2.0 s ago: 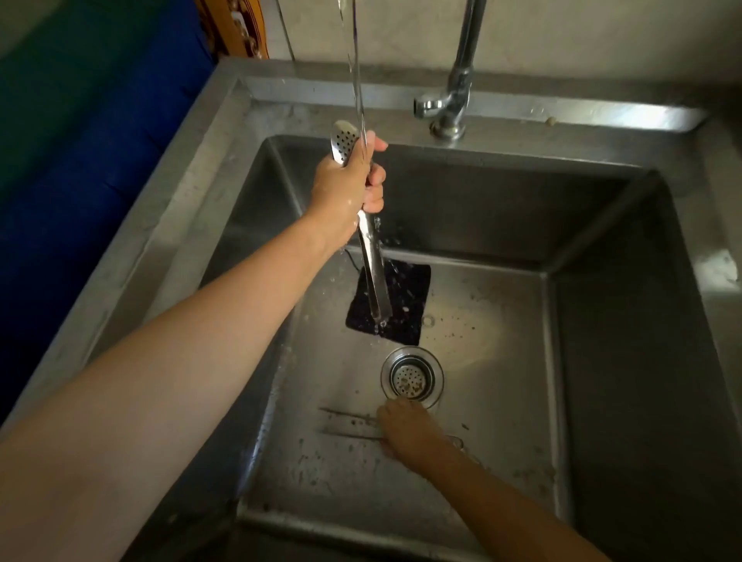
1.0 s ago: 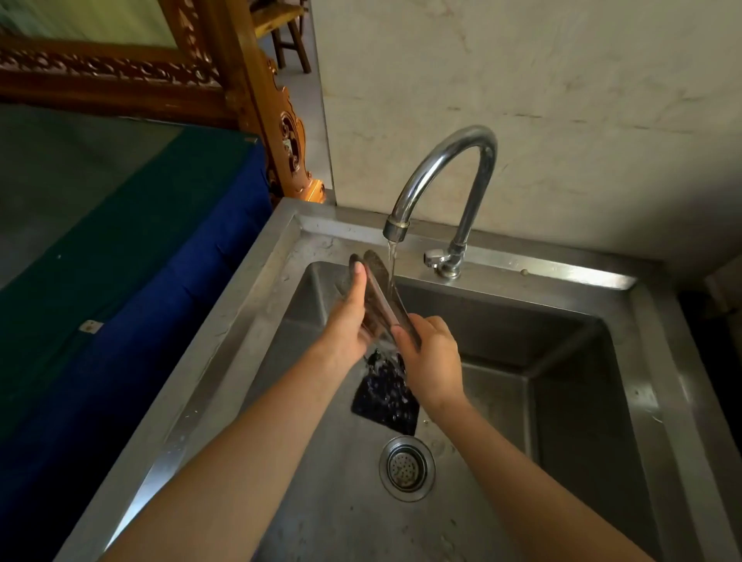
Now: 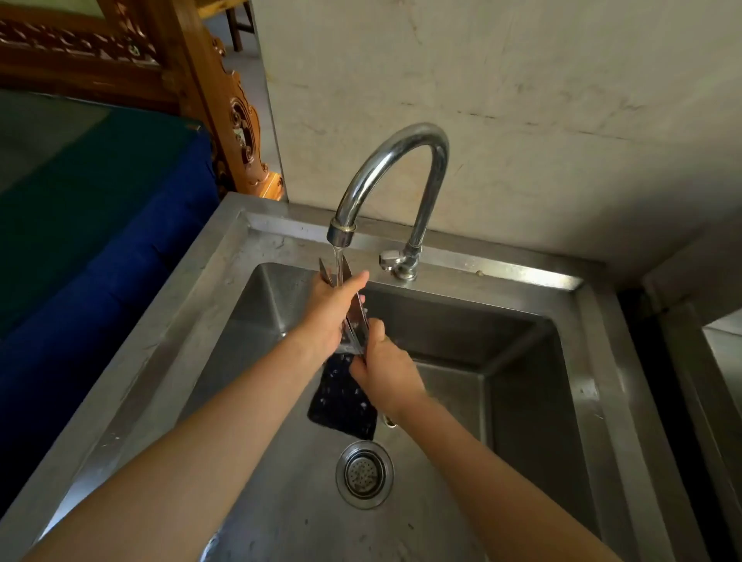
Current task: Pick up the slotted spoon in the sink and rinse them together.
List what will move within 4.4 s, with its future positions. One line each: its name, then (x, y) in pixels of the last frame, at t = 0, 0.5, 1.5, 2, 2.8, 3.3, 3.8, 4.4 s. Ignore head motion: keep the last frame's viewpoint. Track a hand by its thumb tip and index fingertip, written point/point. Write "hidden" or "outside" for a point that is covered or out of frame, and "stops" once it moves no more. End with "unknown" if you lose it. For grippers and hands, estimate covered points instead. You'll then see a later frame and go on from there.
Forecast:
metal slotted spoon tongs: (352, 330) (358, 328) (356, 351) (348, 344) (350, 340) (332, 337) (340, 310) (259, 267)
metal slotted spoon tongs: (361, 330) (362, 330) (361, 353) (354, 345) (357, 341) (339, 337) (346, 310) (262, 269)
left hand: (368, 271)/(353, 270) (347, 259)/(361, 247) (342, 248)/(373, 277) (338, 259)/(343, 258) (344, 285)/(334, 250) (333, 266)/(336, 236) (313, 247)/(324, 248) (194, 244)/(201, 236)
right hand: (360, 355)/(365, 329) (351, 332)/(346, 338) (342, 350)/(347, 386) (337, 349)/(346, 360) (342, 342)/(329, 363) (321, 345)/(310, 383) (327, 320)/(331, 345) (322, 262)/(304, 270)

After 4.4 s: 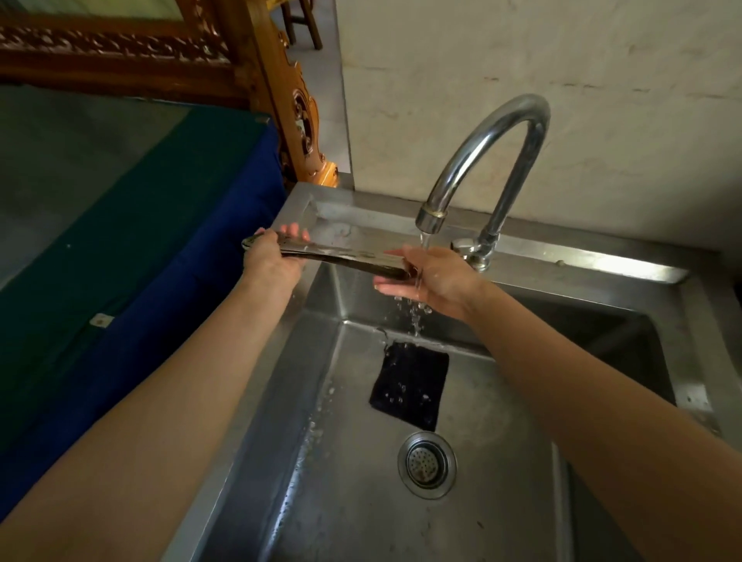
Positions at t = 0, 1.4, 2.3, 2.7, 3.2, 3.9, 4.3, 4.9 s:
metal slotted spoon tongs: (333, 255) (376, 268) (420, 247) (433, 244) (405, 296) (406, 346) (399, 327) (408, 316)
metal slotted spoon tongs: (336, 257) (393, 260) (424, 249) (437, 247) (409, 299) (411, 347) (404, 327) (413, 316)
left hand: (272, 233)/(278, 225) (390, 234)/(399, 237) (439, 220)/(450, 232) (455, 225)/(454, 248) (416, 269)/(424, 293) (432, 320)/(426, 345) (427, 294)/(413, 324) (431, 285)/(421, 308)
right hand: (398, 250)/(379, 259) (401, 301)/(412, 307) (417, 290)/(397, 305) (441, 288)/(397, 302) (409, 336)/(380, 355) (406, 380)/(389, 394) (469, 281)/(455, 294) (457, 254)/(455, 277)

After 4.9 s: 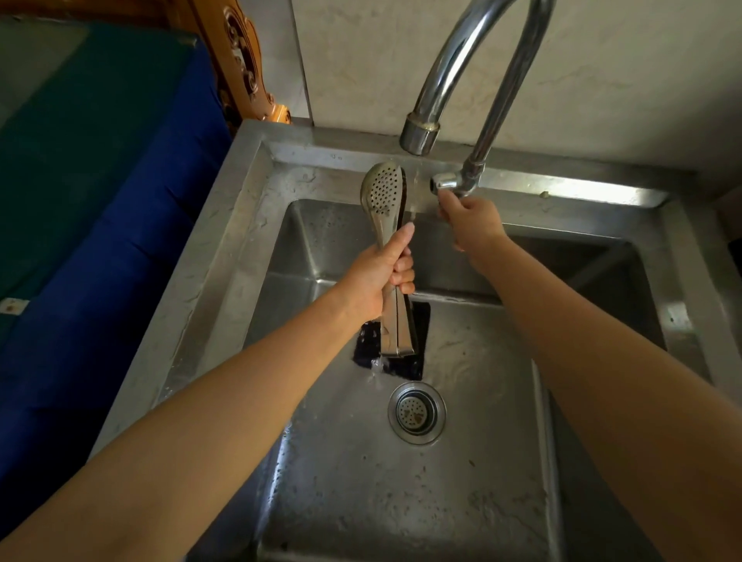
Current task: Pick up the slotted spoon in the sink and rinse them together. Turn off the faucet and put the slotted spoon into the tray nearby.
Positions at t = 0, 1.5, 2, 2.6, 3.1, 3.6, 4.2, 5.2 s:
metal slotted spoon tongs: (392, 264) hidden hidden (741, 215) outside outside outside hidden
metal slotted spoon tongs: (397, 264) hidden hidden outside outside outside outside hidden

